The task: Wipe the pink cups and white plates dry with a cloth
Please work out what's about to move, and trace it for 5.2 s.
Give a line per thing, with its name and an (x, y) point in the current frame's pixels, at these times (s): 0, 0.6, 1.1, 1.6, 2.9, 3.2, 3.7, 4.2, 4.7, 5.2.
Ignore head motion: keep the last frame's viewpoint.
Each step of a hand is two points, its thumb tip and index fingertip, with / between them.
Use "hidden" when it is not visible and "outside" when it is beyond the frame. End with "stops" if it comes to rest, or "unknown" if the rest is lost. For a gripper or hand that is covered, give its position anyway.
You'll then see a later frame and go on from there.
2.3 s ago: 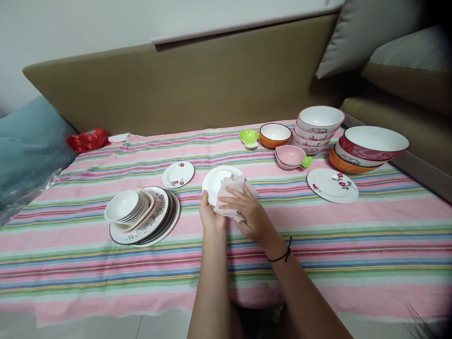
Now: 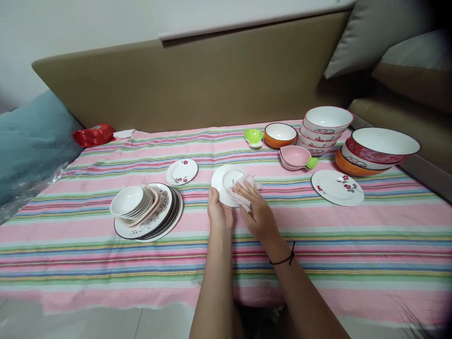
white plate with red flowers: (232, 186) (233, 185) (243, 188) (228, 181) (232, 183) (248, 191) (226, 182) (237, 195) (230, 185) (247, 215)
pale pink cloth: (244, 191) (246, 194) (252, 188) (241, 190) (249, 186) (255, 183) (246, 185) (248, 189) (254, 183) (264, 193)
left hand: (215, 184)/(220, 176) (216, 183)/(221, 176) (233, 183)/(236, 176) (213, 182)/(222, 174) (209, 185)/(218, 175) (236, 183)/(245, 178) (207, 185)/(214, 175) (223, 181)/(241, 178) (213, 184)/(211, 174) (241, 195)/(242, 189)
right hand: (241, 205)/(232, 186) (238, 207)/(236, 184) (247, 193)/(253, 176) (232, 203)/(235, 180) (243, 198)/(245, 176) (248, 193)/(246, 172) (241, 200)/(240, 178) (237, 200)/(229, 182) (252, 191)/(252, 173) (260, 187)/(256, 199)

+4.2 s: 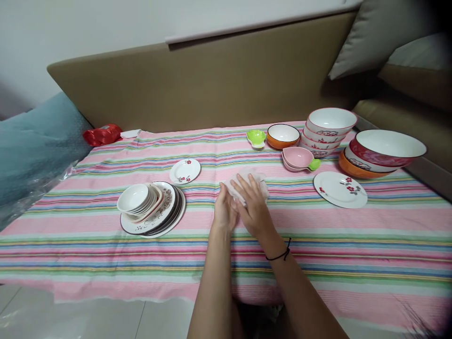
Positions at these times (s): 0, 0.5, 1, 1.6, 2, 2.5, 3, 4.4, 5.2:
white plate with red flowers: (238, 195) (232, 184) (247, 214) (249, 214) (254, 196) (253, 205) (256, 204) (244, 182) (354, 184)
pale pink cloth: (249, 189) (255, 183) (265, 193) (267, 193) (277, 190) (271, 187) (276, 186) (268, 201) (275, 197)
left hand: (225, 180)/(242, 178) (215, 183)/(213, 174) (242, 195)/(244, 189) (238, 191)/(246, 188) (236, 185)/(239, 182) (238, 189)/(240, 187) (240, 188)/(237, 199) (230, 183)/(234, 183) (266, 207)/(265, 200)
right hand: (238, 200)/(230, 182) (253, 191)/(253, 173) (261, 187)/(257, 199) (262, 189)/(259, 193) (274, 185)/(268, 184) (272, 186)/(266, 189) (274, 185)/(269, 188) (284, 190)/(282, 181) (362, 195)/(367, 191)

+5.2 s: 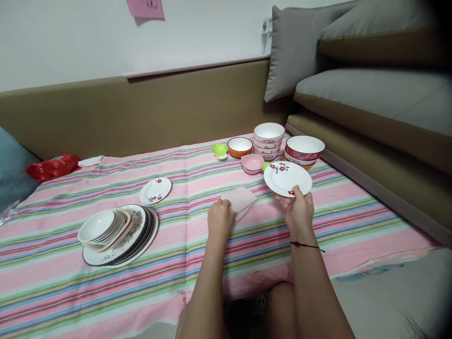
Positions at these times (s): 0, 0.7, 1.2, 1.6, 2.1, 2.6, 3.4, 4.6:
white plate with red flowers: (287, 179) (293, 185) (291, 184) (289, 185) (261, 206) (259, 189) (244, 185) hidden
left hand: (232, 211)/(232, 205) (243, 216)/(243, 203) (244, 216)/(249, 207) (244, 215)/(248, 206) (247, 196)/(250, 198) (247, 195)/(244, 199) (246, 193)/(239, 187) (235, 200)/(235, 211)
right hand: (292, 186)/(297, 183) (297, 190)/(300, 187) (295, 189)/(299, 184) (291, 193)/(306, 187) (277, 197)/(275, 189) (273, 190)/(270, 183) (256, 196)/(253, 198) unknown

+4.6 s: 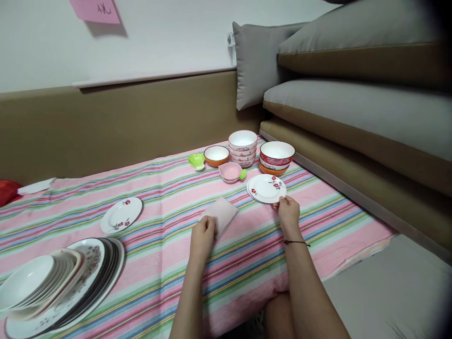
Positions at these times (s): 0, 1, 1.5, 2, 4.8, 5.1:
white plate with red flowers: (121, 215) (121, 215) (121, 215) (118, 223) hidden (197, 215)
left hand: (214, 217)/(215, 229) (215, 219)/(216, 231) (187, 221)/(188, 218) (150, 227)/(141, 217) unknown

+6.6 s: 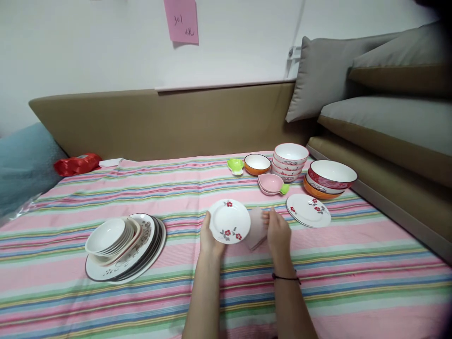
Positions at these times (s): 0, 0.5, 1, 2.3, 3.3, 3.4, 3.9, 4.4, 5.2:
pale pink cloth: (256, 228) (252, 225) (262, 221) (224, 224) (222, 219) (224, 217) (216, 215) (213, 222) (223, 220)
white plate with red flowers: (230, 221) (209, 222) (218, 221) (224, 221) (218, 214) (219, 214) (222, 212) (209, 217) (207, 215)
left hand: (211, 211)/(221, 205) (191, 218)/(197, 209) (199, 215)/(209, 207) (207, 212)/(222, 207) (203, 211)/(220, 204) (206, 211)/(221, 203) (196, 215)/(212, 201) (185, 217)/(205, 203) (182, 217)/(203, 203)
right hand: (271, 209)/(263, 215) (254, 222)/(259, 221) (260, 211)/(263, 206) (228, 227)/(226, 220) (213, 240)/(215, 213) (214, 237)/(218, 210) (202, 245)/(201, 213) (202, 242)/(195, 220) (207, 233)/(207, 214)

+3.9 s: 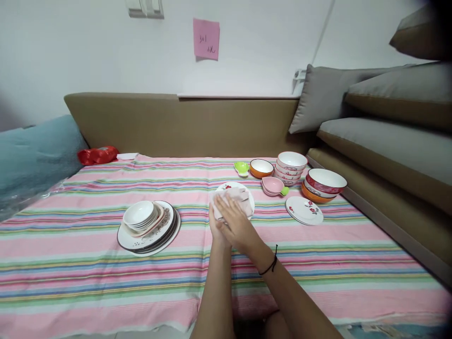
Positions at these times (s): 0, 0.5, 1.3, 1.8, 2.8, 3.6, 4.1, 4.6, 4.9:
pale pink cloth: (231, 202) (229, 206) (235, 207) (234, 216) (238, 211) (233, 214) (253, 204) (242, 206) (243, 202)
white plate with red flowers: (234, 202) (223, 205) (220, 204) (220, 204) (223, 203) (226, 204) (235, 209) stops
left hand: (212, 203)/(225, 193) (204, 203)/(220, 193) (201, 203)/(217, 194) (203, 201)/(220, 193) (205, 202)/(220, 194) (207, 199)/(226, 195) (219, 198)/(233, 194) stops
right hand: (219, 224)/(218, 200) (220, 220)/(213, 204) (223, 216)/(222, 202) (226, 221)/(221, 212) (226, 219)/(229, 206) (226, 230)/(220, 211) (255, 208)/(251, 200) (237, 215)/(235, 195) (241, 212)/(239, 197)

